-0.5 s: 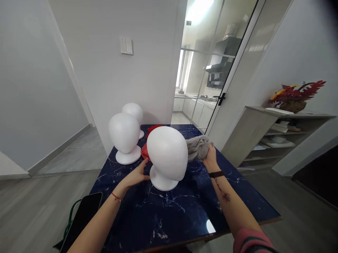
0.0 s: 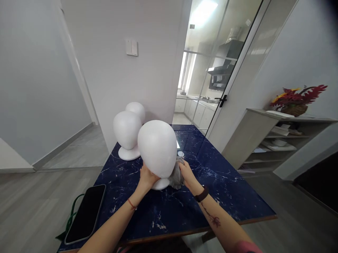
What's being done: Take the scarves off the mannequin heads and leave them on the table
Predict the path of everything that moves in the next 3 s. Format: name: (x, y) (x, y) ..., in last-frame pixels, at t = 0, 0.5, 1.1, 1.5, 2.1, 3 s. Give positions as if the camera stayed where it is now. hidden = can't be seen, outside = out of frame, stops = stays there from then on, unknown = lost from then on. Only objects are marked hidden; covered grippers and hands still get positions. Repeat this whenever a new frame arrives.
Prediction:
gray scarf: (177, 174) (172, 176) (167, 179) (160, 173) (170, 173) (172, 176)
white foam mannequin head: (145, 158) (119, 164) (122, 167) stops

